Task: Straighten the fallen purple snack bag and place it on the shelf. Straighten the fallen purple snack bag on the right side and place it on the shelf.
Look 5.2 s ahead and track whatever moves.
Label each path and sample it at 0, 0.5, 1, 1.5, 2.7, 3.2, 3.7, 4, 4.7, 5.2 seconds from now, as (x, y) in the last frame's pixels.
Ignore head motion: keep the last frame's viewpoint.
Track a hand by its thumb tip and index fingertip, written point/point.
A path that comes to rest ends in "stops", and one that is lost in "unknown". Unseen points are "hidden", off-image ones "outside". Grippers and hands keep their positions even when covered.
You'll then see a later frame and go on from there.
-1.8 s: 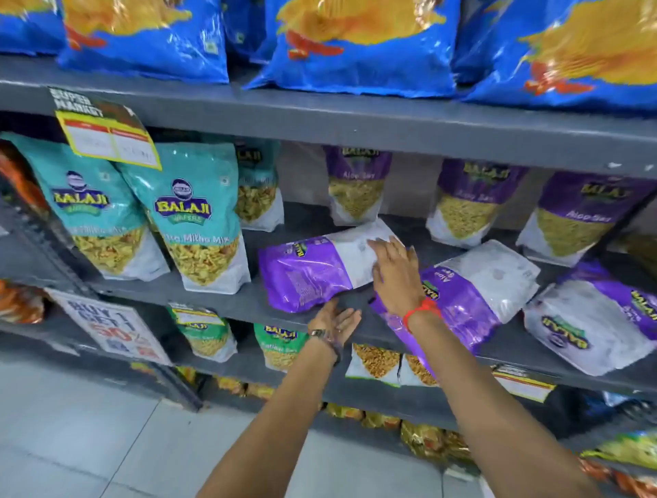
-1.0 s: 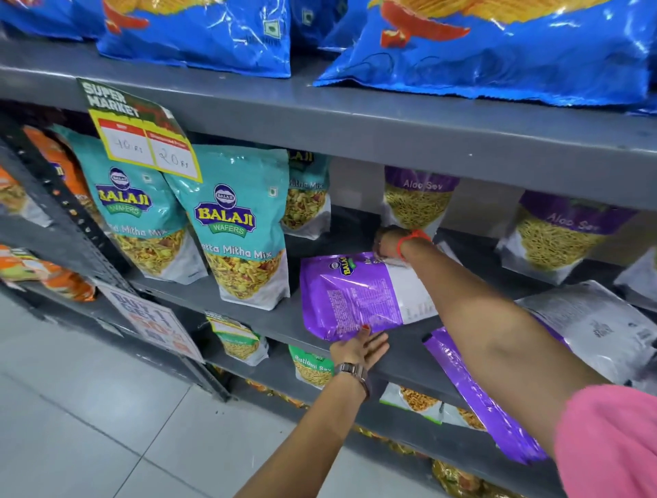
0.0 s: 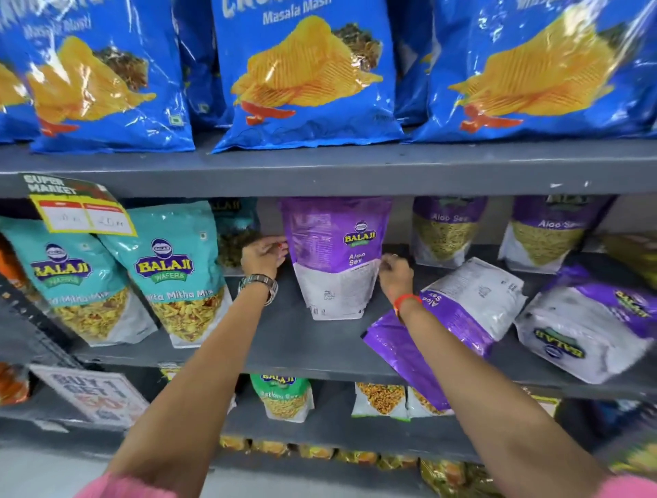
purple Aloo Sev snack bag: (336, 257) (328, 264) (314, 259) (315, 262) (295, 278) stops
purple Aloo Sev snack bag: (454, 320) (454, 320) (454, 320) (454, 320) (453, 328) (453, 312) (448, 265) (455, 267) (454, 281) (434, 272)
left hand: (278, 252)/(285, 244) (359, 287)/(333, 262) (271, 269)/(262, 266) (297, 286)/(290, 281) unknown
right hand: (384, 266)/(379, 263) (351, 306)/(349, 299) (361, 281)/(365, 263) (353, 285)/(352, 274) (451, 304)/(445, 299) (421, 270)/(417, 273) (486, 246)/(489, 244) (497, 266)/(502, 261) (452, 308)/(465, 302) (465, 269)/(459, 266)

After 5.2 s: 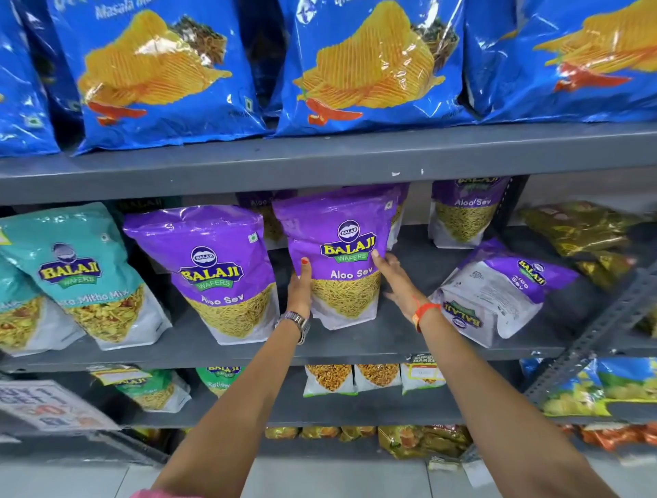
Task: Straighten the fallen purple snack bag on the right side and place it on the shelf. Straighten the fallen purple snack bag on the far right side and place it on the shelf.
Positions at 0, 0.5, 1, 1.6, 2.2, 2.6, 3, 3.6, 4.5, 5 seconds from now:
purple Aloo Sev snack bag: (344, 257) (345, 269) (333, 266) stops
purple Aloo Sev snack bag: (498, 293) (498, 293) (489, 292) (481, 297) (486, 258) (480, 245) (478, 255) (446, 246) (458, 262) (484, 257)
left hand: (307, 257)/(308, 267) (313, 274)/(293, 275) (445, 275)/(437, 258) (452, 262)/(451, 268) (444, 258)/(449, 258) (436, 262)/(443, 259) (523, 291)/(481, 260) (417, 262)/(410, 263) (442, 282)/(427, 279) (482, 293)/(466, 286)
right hand: (369, 252)/(369, 249) (374, 280)/(378, 277) (531, 287)/(529, 275) (548, 301)/(549, 309) (560, 274)/(557, 275) (550, 264)/(538, 260) (509, 293)/(526, 284) (513, 251)/(503, 254) (515, 309)/(498, 323) (543, 305)/(532, 292)

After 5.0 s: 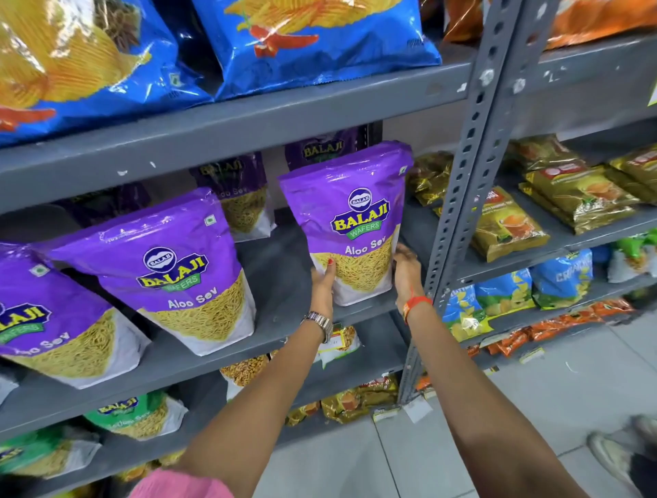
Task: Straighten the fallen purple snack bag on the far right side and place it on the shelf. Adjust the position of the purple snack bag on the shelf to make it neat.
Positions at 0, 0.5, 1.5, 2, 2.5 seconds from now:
purple Aloo Sev snack bag: (49, 323) (49, 323) (49, 323) (49, 323) (50, 309)
purple Aloo Sev snack bag: (169, 275) (169, 275) (218, 262) stops
purple Aloo Sev snack bag: (352, 224) (375, 216) (394, 216) stops
left hand: (335, 261)/(327, 258) (334, 283)/(319, 273) (205, 299)/(199, 289) (93, 365)/(82, 357) (29, 352)/(22, 338)
right hand: (391, 259)/(385, 249) (383, 279)/(395, 266) (267, 280)/(276, 270) (195, 341)/(212, 332) (91, 320)/(98, 317)

